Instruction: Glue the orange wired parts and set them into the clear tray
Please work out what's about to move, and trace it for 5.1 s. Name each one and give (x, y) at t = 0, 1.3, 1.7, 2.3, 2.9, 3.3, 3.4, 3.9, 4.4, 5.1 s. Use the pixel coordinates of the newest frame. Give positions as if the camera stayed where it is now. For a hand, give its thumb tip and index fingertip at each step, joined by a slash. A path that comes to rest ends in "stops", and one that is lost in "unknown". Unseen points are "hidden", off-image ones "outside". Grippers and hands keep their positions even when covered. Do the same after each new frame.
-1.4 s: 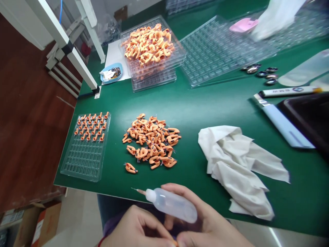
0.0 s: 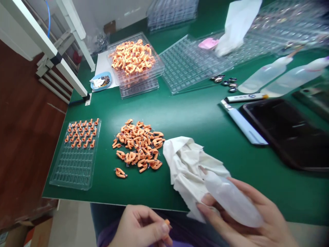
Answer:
translucent glue bottle with needle tip: (234, 200) hidden hidden (253, 175) (253, 164) outside outside (277, 184) (200, 185) (169, 181)
white wiping cloth: (191, 170) (191, 170) (191, 170) (191, 170) (202, 147) (217, 135) (229, 140) (215, 154) stops
orange wired part: (167, 223) (71, 165) (69, 145) (66, 146) (63, 144) stops
orange wired part: hidden hidden hidden hidden hidden hidden hidden (151, 160) (158, 173) (156, 186)
left hand: (170, 223)/(167, 233) (76, 160)/(75, 161) (65, 148)/(63, 147) (66, 145)/(66, 146) (208, 183)/(213, 166) (201, 121)/(221, 124) (215, 122)/(229, 125) (149, 164)/(154, 164) (157, 176)/(161, 173) (153, 190)/(160, 189)

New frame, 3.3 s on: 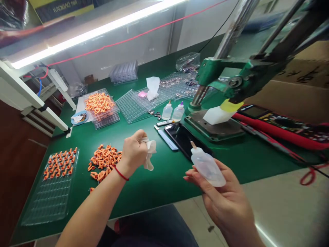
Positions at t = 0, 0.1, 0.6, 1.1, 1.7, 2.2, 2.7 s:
translucent glue bottle with needle tip: (208, 167) (217, 172) (175, 175) (148, 188) (131, 191) (130, 193) (132, 196)
white wiping cloth: (149, 151) (155, 153) (151, 163) stops
orange wired part: hidden hidden (121, 178) (126, 188) (123, 198) hidden hidden
left hand: (141, 144)/(150, 144) (147, 144)/(154, 144) (120, 181)/(122, 181) (125, 190)/(128, 187) (121, 202)/(126, 200) (121, 201)/(128, 198) (119, 200)/(129, 203)
right hand: (195, 170)/(204, 159) (201, 175)/(210, 165) (165, 183)/(169, 167) (141, 193)/(144, 178) (134, 198)/(125, 180) (135, 200)/(124, 183) (134, 203)/(124, 184)

